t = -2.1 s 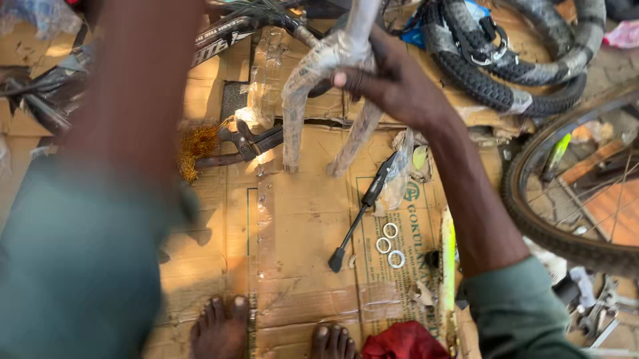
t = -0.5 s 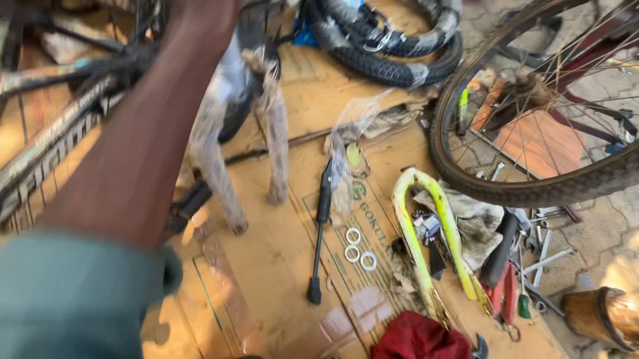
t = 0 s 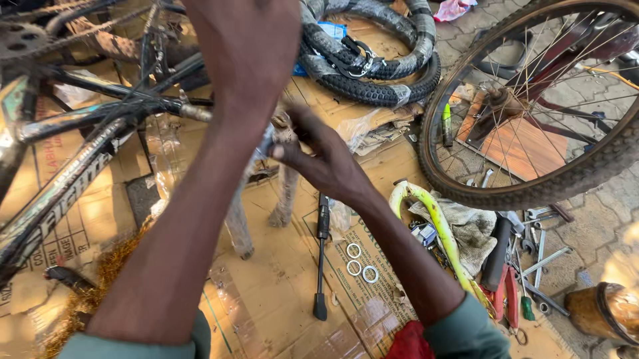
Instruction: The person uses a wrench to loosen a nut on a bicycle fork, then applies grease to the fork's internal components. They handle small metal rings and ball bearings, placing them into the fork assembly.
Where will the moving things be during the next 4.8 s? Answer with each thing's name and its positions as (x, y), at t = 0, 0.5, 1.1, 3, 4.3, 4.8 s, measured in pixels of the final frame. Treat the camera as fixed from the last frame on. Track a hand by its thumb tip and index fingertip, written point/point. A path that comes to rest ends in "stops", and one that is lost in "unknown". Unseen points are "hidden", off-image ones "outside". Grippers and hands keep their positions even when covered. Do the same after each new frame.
silver bicycle fork with plastic-wrapped legs: (262, 140) (282, 185) (297, 136) (316, 137) (332, 156) (329, 152)
silver metal ring: (369, 274) (369, 274) (369, 274) (369, 274) outside (378, 36)
right hand: (274, 151)/(280, 103) outside (311, 160)/(323, 140) (367, 226)/(367, 218) (422, 9)/outside (345, 157)/(345, 89)

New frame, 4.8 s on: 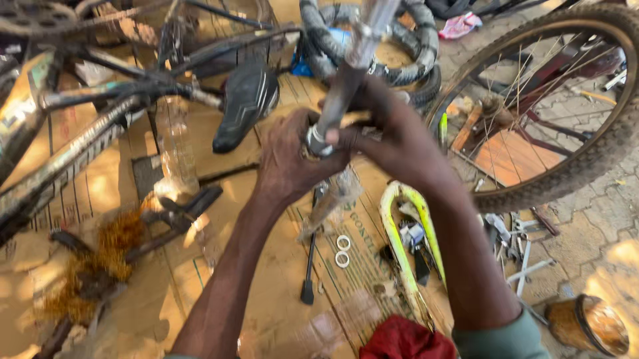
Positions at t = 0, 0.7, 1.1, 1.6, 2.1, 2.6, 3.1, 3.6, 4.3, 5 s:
silver bicycle fork with plastic-wrapped legs: (321, 140) (326, 148) (323, 142) (318, 148) (234, 174) (224, 174) (215, 160) (224, 137) (255, 127) (245, 121)
silver metal ring: (364, 35) (360, 81) (325, 132) (309, 133) hidden hidden hidden hidden hidden hidden
dirty white rag: (454, 225) (454, 225) (454, 225) (454, 225) (454, 225) (454, 225) (441, 206) (427, 212) (412, 161) (361, 169)
neon yellow bicycle fork: (411, 237) (411, 237) (411, 237) (411, 237) (411, 237) (411, 237) (411, 237) (375, 229) (365, 245) (365, 245)
left hand: (347, 159)/(320, 131) (352, 161)/(323, 137) (346, 164)/(323, 132) (331, 132)/(323, 124) (271, 277)/(277, 283) (290, 336)/(305, 339) (288, 346)/(302, 342) (301, 345)/(318, 346) (251, 121)/(255, 129) (263, 110)/(263, 115)
right hand: (333, 139)/(338, 82) (393, 76)/outside (333, 146)/(338, 95) (327, 170)/(340, 129) (371, 345)/(367, 330) (452, 242)/(464, 230) (443, 229)/(442, 229) (408, 231)/(425, 207) (419, 185)/(425, 175) (447, 217)/(448, 209)

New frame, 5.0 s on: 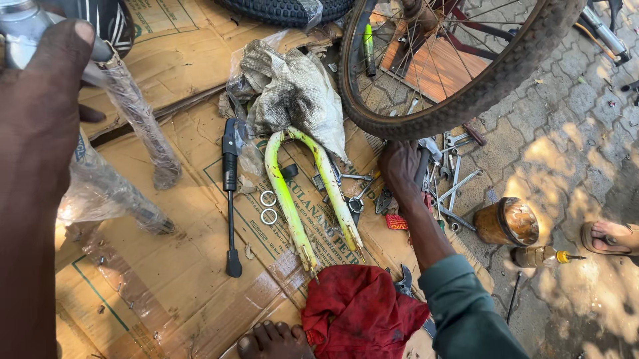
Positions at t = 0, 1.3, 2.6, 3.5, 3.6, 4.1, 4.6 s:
silver bicycle fork with plastic-wrapped legs: (55, 55) (93, 63) (163, 86) (158, 103) (153, 109) (63, 119) (106, 80)
silver metal ring: hidden (81, 24) (164, 60) (165, 82) (164, 87) (46, 99) (104, 48)
flat steel multi-size wrench: hidden (372, 192) (257, 81) (296, 50) (299, 58) (219, 148) (227, 82)
left hand: (78, 31)/(96, 42) (146, 77)/outside (191, 121)/(173, 39) (199, 136)/(160, 43) (196, 136)/(150, 37) (97, 83)/(48, 62) (139, 100)/(96, 4)
right hand: (392, 146)/(392, 138) (367, 200)/(373, 193) (269, 83)/(292, 87) (293, 58)/(283, 86) (289, 59)/(268, 82) (219, 134)/(199, 150) (214, 93)/(239, 109)

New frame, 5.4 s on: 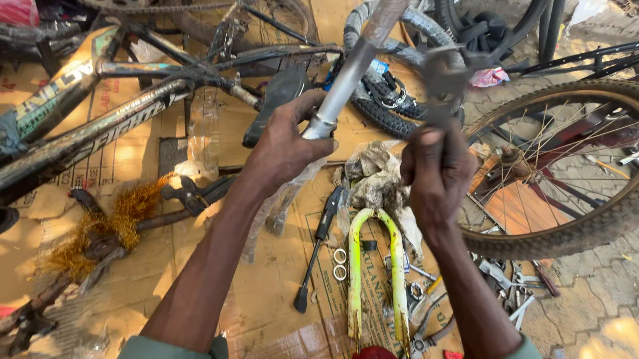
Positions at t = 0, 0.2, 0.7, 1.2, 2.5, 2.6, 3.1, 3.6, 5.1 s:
silver metal ring: (323, 120) (330, 120) (328, 125) (329, 119) (326, 113) (327, 114) (327, 114) (322, 134) (322, 114)
flat steel multi-size wrench: (437, 125) (381, 135) (467, 119) hidden (387, 135) (417, 116) (406, 141) (397, 161) (365, 136)
right hand: (405, 136)/(397, 143) (381, 136)/(389, 145) (443, 126)/(421, 140) (410, 132)/(400, 150) (380, 133)/(393, 148) (406, 117)/(403, 134) (396, 118)/(395, 142) (400, 153)/(386, 169) (386, 129)/(391, 144)

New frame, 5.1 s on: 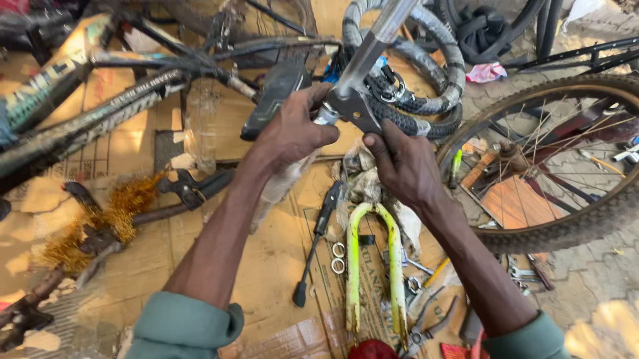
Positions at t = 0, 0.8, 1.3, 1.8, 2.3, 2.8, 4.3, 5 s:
silver bicycle fork with plastic-wrapped legs: (326, 117) (327, 113) (328, 114) (335, 118) (332, 121) (331, 129) (289, 126) (352, 124)
silver metal ring: (330, 109) (332, 105) (334, 105) (343, 109) (342, 110) (341, 122) (287, 119) (362, 119)
flat steel multi-size wrench: (374, 132) (385, 121) (452, 81) (504, 118) (458, 139) (416, 158) (325, 287) (326, 291)
left hand: (336, 134)/(345, 97) (333, 130)/(347, 99) (334, 135)/(337, 88) (339, 138)/(346, 93) (343, 140)/(342, 93) (350, 140)/(345, 103) (305, 133)/(304, 92) (371, 136)/(363, 98)
right hand: (397, 125)/(401, 140) (386, 131)/(391, 137) (446, 100)/(436, 114) (472, 121)/(471, 125) (418, 115)/(417, 134) (417, 144)/(395, 155) (312, 267)/(311, 266) (314, 275)/(316, 273)

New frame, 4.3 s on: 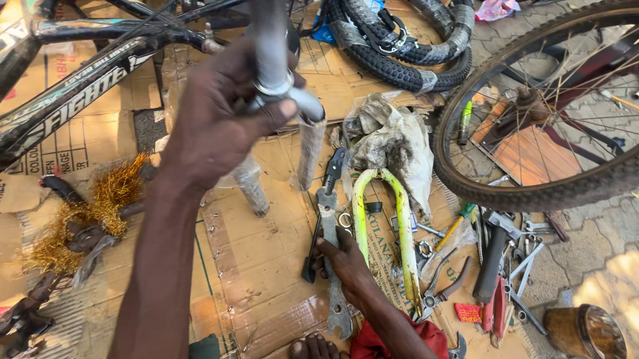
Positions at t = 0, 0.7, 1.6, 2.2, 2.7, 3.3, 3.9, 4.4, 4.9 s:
silver bicycle fork with plastic-wrapped legs: (278, 95) (351, 86) (301, 57) (244, 80) (382, 102) (407, 110) (411, 110) (437, 126) (455, 134)
silver metal ring: (275, 86) (361, 79) (299, 45) (346, 69) (380, 87) (403, 96) (423, 103) (447, 121) (467, 131)
flat steel multi-size wrench: (332, 259) (334, 262) (331, 252) (403, 262) (434, 262) (466, 134) (557, 99) (507, 132) (560, 139)
black bicycle kickstand: (321, 214) (329, 216) (325, 217) (392, 209) (399, 252) stops
left hand: (296, 101)/(291, 50) (373, 98)/(361, 54) (318, 56)/(314, 30) (236, 31)/(241, 48) (412, 103)/(383, 78) (428, 146)/(418, 75) (432, 145)/(424, 84) (453, 161)/(456, 101) (460, 157)/(467, 114)
right hand: (317, 240)/(317, 239) (321, 248)/(322, 246) (310, 247)/(326, 245) (389, 273)/(387, 268) (428, 244)/(424, 246) (455, 136)/(470, 144) (536, 109)/(515, 124) (498, 129)/(493, 144) (547, 141)/(529, 151)

